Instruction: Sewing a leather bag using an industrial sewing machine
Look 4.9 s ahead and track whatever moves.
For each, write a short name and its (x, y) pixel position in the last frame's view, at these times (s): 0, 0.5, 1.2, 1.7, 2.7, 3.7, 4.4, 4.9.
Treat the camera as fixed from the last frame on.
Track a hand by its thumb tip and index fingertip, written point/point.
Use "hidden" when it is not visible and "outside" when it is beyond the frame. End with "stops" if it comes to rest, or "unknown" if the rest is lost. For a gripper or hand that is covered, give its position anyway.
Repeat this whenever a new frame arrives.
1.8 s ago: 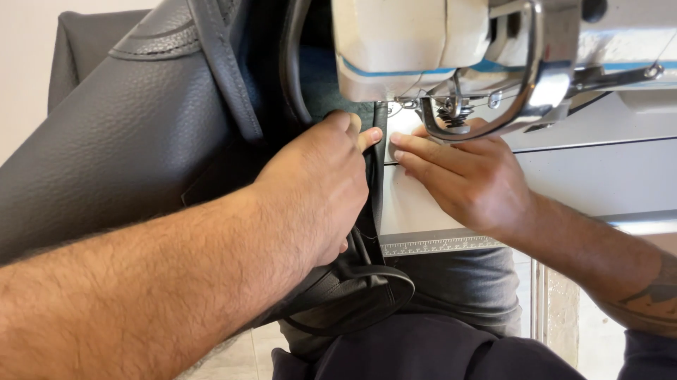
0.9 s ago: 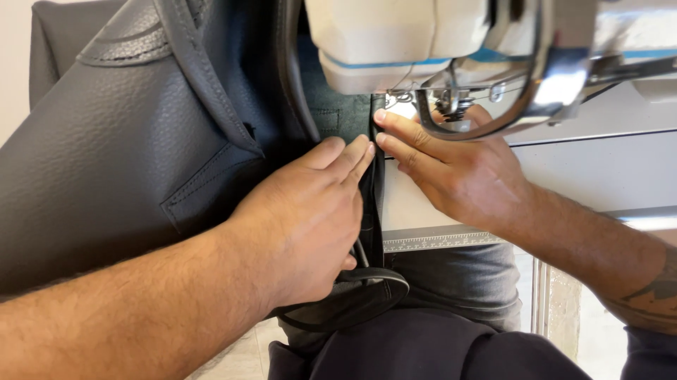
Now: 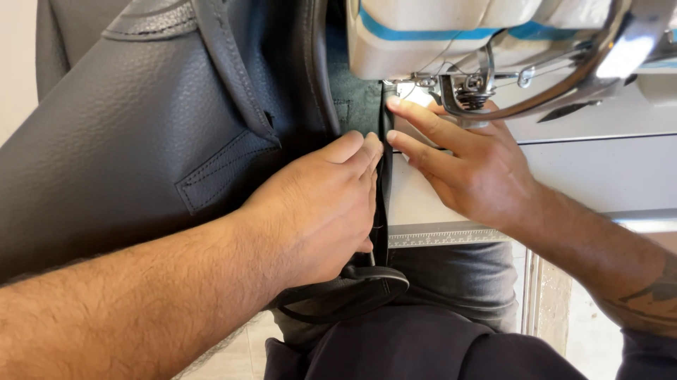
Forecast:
black leather tote bag: (217, 137) (211, 144) (218, 154) (216, 143) (210, 147) (214, 146) (213, 132) (211, 131)
left hand: (377, 254)/(366, 176) (368, 254)/(362, 181) (381, 245)/(367, 204) (368, 251)/(334, 180) (372, 231)/(356, 146) (363, 227)/(354, 139) (360, 219)/(344, 140) (361, 217)/(344, 143)
right hand: (406, 146)/(396, 137) (399, 148)/(386, 137) (405, 162)/(391, 135) (395, 159)/(388, 141) (406, 149)/(393, 136) (407, 148)/(393, 129) (407, 144)/(392, 123) (405, 142)/(392, 120)

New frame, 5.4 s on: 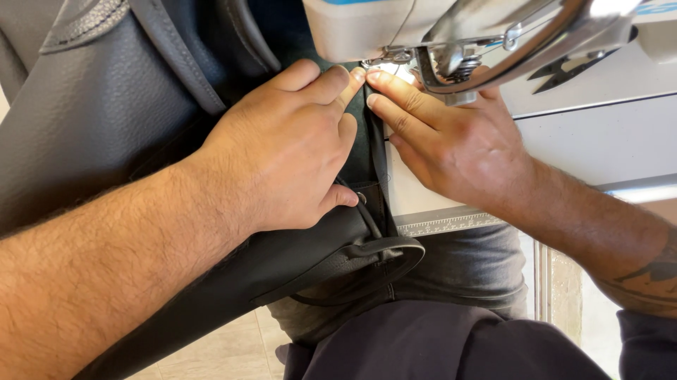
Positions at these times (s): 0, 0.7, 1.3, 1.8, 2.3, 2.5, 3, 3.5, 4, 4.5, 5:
black leather tote bag: (180, 132) (195, 150) (203, 161) (206, 162) (195, 158) (194, 163) (204, 168) (209, 166) (211, 168) (203, 160) (202, 163)
left hand: (357, 205)/(325, 130) (357, 243)/(349, 159) (369, 249)/(358, 163) (351, 193)/(368, 148) (360, 193)/(352, 144) (361, 188)/(355, 140) (342, 193)/(345, 177) (351, 185)/(346, 172) (367, 212)/(362, 147) (374, 213)/(358, 149) (375, 214)/(360, 143)
right hand: (392, 123)/(374, 95) (384, 139)/(382, 143) (384, 137)/(391, 152) (371, 140)/(380, 153) (397, 125)/(389, 132) (378, 127)/(371, 132) (385, 116)/(364, 130) (370, 122)/(373, 128) (361, 124)/(370, 136) (381, 112)/(380, 131) (369, 143)/(370, 136)

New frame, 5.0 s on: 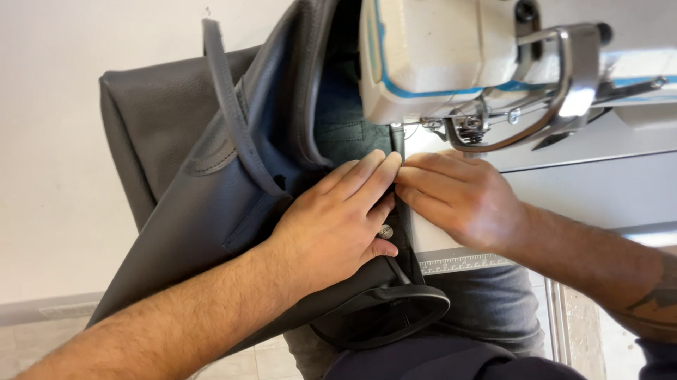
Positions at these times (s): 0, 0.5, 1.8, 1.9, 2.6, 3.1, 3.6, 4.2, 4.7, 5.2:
black leather tote bag: (259, 206) (264, 201) (256, 198) (253, 197) (259, 197) (259, 193) (258, 192) (257, 198) (258, 197) (259, 194)
left hand: (400, 255)/(387, 193) (401, 252)/(394, 195) (390, 269)/(392, 186) (389, 269)/(393, 187) (398, 272)/(385, 191) (399, 267)/(377, 195) (414, 255)/(373, 194) (405, 254)/(369, 198) (405, 262)/(377, 192) (398, 256)/(374, 188)
right hand: (402, 194)/(400, 188) (432, 179)/(434, 179) (429, 166)/(430, 199) (417, 166)/(426, 190) (413, 176)/(422, 196) (425, 180)/(424, 178) (426, 165)/(424, 180) (420, 159)/(413, 172) (420, 162)/(425, 188) (423, 181)/(419, 177)

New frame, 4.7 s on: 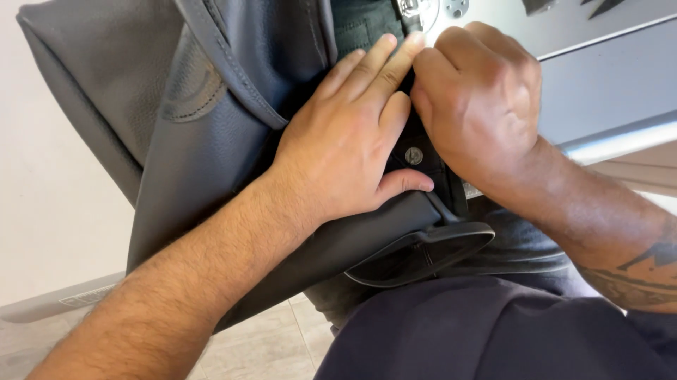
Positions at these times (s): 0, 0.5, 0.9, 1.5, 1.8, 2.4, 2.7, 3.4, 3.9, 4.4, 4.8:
black leather tote bag: (254, 142) (254, 135) (255, 135) (250, 134) (245, 129) (246, 126) (245, 119) (233, 131) (232, 132) (235, 130) (236, 128)
left hand: (438, 187)/(394, 111) (429, 182)/(389, 107) (426, 175)/(390, 107) (424, 169)/(389, 102) (423, 162)/(386, 104) (419, 159)/(382, 103) (420, 155)/(377, 106) (411, 161)/(399, 101) (419, 173)/(417, 100) (415, 172)/(421, 100) (405, 180)/(424, 96)
right hand: (442, 62)/(453, 93) (452, 82)/(445, 78) (446, 61)/(433, 62) (449, 71)/(432, 57) (456, 63)/(432, 52) (446, 73)/(432, 50) (445, 73)/(435, 52) (463, 61)/(442, 88) (441, 77)/(445, 100) (452, 135)/(437, 128) (459, 141)/(436, 129)

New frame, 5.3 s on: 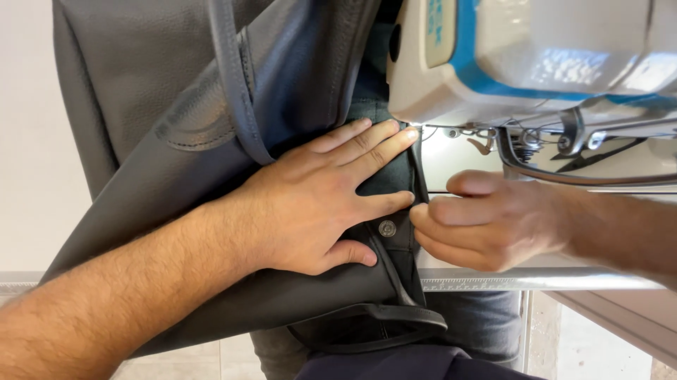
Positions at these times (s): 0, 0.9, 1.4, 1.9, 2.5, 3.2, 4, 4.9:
black leather tote bag: (233, 174) (235, 168) (244, 171) (243, 171) (245, 174) (244, 170) (237, 160) (245, 159)
left hand: (376, 264)/(407, 197) (389, 262)/(412, 188) (392, 266)/(411, 186) (391, 267)/(409, 189) (388, 269)/(409, 192) (384, 264)/(408, 190) (379, 256)/(406, 183) (380, 253)/(406, 182)
right hand: (416, 229)/(427, 229) (446, 223)/(429, 205) (437, 188)/(427, 145) (452, 178)/(430, 147) (451, 182)/(427, 155) (449, 184)/(424, 148) (445, 191)/(425, 146) (445, 191)/(431, 167)

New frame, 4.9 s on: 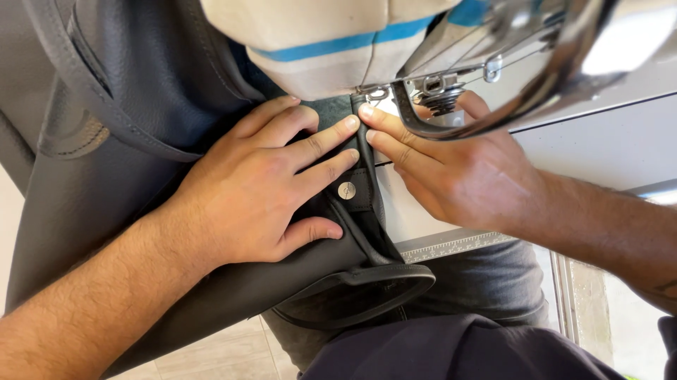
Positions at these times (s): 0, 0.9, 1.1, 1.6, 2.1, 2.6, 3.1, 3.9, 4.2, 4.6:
black leather tote bag: (169, 174) (163, 161) (163, 159) (184, 171) (218, 215) (199, 211) (228, 147) (250, 186) (235, 197) (216, 189)
left hand: (342, 233)/(354, 154) (336, 226)/(348, 146) (336, 223)/(350, 145) (363, 290)/(358, 173) (388, 279)/(377, 186) (425, 285)/(360, 182) (350, 324)/(279, 320) (426, 268)/(379, 186) (426, 270)/(400, 182) (411, 268)/(359, 238)
right hand: (396, 153)/(373, 131) (395, 146)/(370, 117) (388, 148)/(370, 119) (373, 185)/(373, 183) (387, 169)/(395, 184) (409, 205)/(411, 178) (397, 173)/(398, 141) (407, 156)/(391, 137) (406, 168)/(404, 152) (416, 190)/(415, 170)

